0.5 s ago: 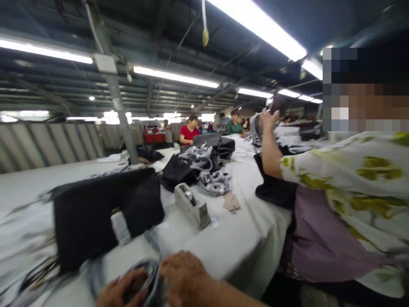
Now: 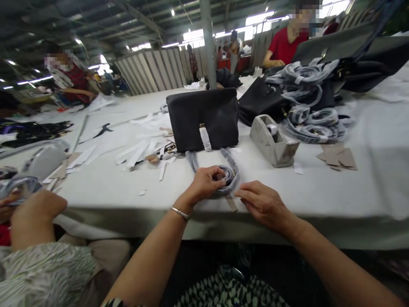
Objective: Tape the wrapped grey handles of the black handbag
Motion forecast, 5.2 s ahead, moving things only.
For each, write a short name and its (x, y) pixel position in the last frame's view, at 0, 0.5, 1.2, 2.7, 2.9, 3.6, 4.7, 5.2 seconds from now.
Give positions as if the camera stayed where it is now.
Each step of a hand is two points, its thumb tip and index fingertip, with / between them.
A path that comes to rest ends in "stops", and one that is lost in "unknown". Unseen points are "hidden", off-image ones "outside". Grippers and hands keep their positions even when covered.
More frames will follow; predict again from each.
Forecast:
coiled wrapped grey bag handles: (222, 177) (222, 177) (215, 179) (217, 178) (217, 177) (217, 178) (213, 176) (217, 176)
small white and brown paper strip: (231, 203) (229, 200) (221, 186) (221, 182) (221, 180) (220, 175) hidden hidden
left hand: (226, 184)/(225, 179) (225, 184)/(224, 180) (216, 183)/(223, 180) (223, 190)/(218, 171) (222, 188)/(222, 181) (223, 188)/(226, 185) (217, 187)/(219, 183) (220, 186)/(222, 189)
right hand: (247, 199)/(234, 197) (232, 205)/(229, 206) (222, 181)/(221, 184) (222, 171)/(223, 173) (220, 169)/(223, 173) (219, 168)/(220, 172) (218, 184)/(219, 179) (225, 179)/(222, 184)

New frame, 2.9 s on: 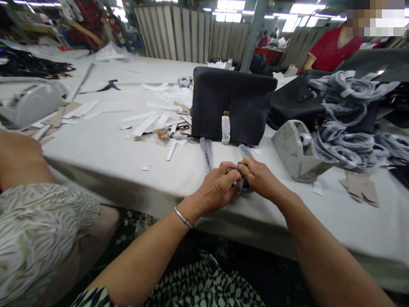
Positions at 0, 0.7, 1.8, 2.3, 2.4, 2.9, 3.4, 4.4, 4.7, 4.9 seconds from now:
small white and brown paper strip: (237, 178) (237, 172) hidden hidden hidden hidden (236, 182) (238, 191) (238, 195) (238, 198)
left hand: (237, 187)/(239, 180) (239, 187)/(241, 185) (228, 184)/(230, 179) (233, 184)/(235, 187) (234, 185)/(233, 186) (236, 185)/(234, 187) (237, 183)/(233, 185) (232, 184)/(233, 182) (232, 185)/(235, 184) (231, 185)/(235, 186)
right hand: (240, 166)/(241, 171) (239, 165)/(239, 170) (231, 181)/(233, 176) (244, 178)/(237, 183) (242, 179)/(233, 182) (245, 182)/(237, 180) (243, 182)/(237, 181) (245, 191)/(236, 191) (245, 195)/(236, 192) (245, 201)/(235, 192)

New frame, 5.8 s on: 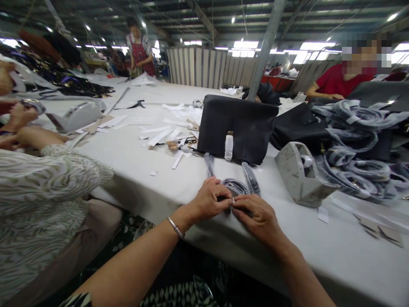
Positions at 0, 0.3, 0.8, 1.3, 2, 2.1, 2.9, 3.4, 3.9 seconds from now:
coiled wrapped grey bag handles: (233, 190) (233, 191) (234, 192) (236, 192) (246, 170) (248, 168) (251, 179) stops
small white and brown paper strip: (233, 202) (233, 202) (234, 202) (234, 202) (237, 176) (237, 173) (245, 185) stops
piece of clear tape: hidden hidden hidden hidden hidden hidden hidden (312, 170) (340, 176)
left hand: (232, 201)/(231, 203) (234, 209)/(233, 200) (231, 208)/(233, 198) (232, 208)/(234, 194) (239, 181)/(231, 184) (239, 179)/(234, 184) (244, 189)/(242, 190) stops
right hand: (236, 208)/(233, 205) (238, 208)/(234, 202) (240, 209)/(236, 190) (239, 209)/(232, 194) (243, 181)/(241, 185) (242, 178)/(242, 184) (328, 168)/(325, 180) (314, 170)/(322, 176) (340, 168)/(345, 176)

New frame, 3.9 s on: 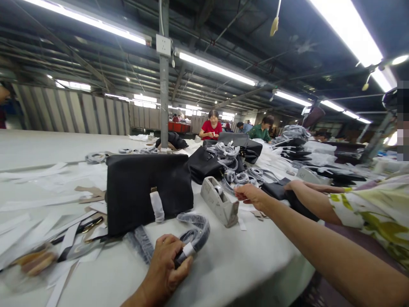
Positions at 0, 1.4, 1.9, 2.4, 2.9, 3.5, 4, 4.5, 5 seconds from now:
coiled wrapped grey bag handles: (192, 236) (186, 227) (187, 224) (189, 225) (191, 229) (193, 231) (195, 233) (193, 234) (191, 234)
small white and brown paper strip: (188, 249) (183, 237) (184, 233) (184, 235) (188, 240) (191, 244) (192, 246) (190, 244) (188, 242)
piece of clear tape: (236, 196) (180, 243) (182, 237) (183, 240) (188, 248) (196, 252) (197, 253) (193, 250) (190, 247)
left hand: (189, 258)/(186, 260) (185, 244)/(178, 253) (183, 244)/(179, 246) (181, 240)/(178, 255) (185, 242)/(182, 253) (187, 245)/(183, 255) (190, 249)/(187, 254) (186, 243)/(182, 254) (184, 241)/(181, 253)
right hand: (234, 191)/(238, 195) (182, 244)/(188, 257) (184, 236)/(189, 246) (188, 239)/(190, 248) (182, 257)/(190, 260) (194, 256)/(201, 252) (195, 259)/(200, 256) (190, 252)/(197, 256) (189, 249)/(194, 253)

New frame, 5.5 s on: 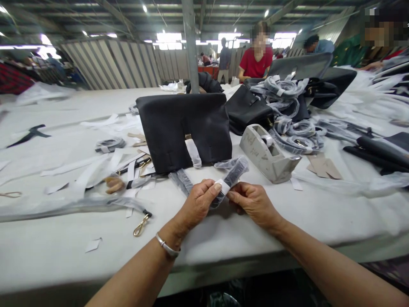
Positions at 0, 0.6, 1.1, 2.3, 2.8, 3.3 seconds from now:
black handbag: (186, 132) (186, 132) (186, 132) (182, 112) (224, 86) (253, 67)
coiled wrapped grey bag handles: (227, 181) (234, 183) (231, 182) (196, 208) (229, 142) (249, 102)
small white and brown paper strip: (223, 186) (231, 192) hidden (200, 217) (231, 147) (249, 108)
left hand: (222, 184)/(219, 196) (229, 196)/(225, 198) (230, 201)/(227, 199) unknown
right hand: (226, 193)/(232, 200) (234, 200)/(229, 190) (223, 195)/(219, 194) (225, 116)/(226, 119) unknown

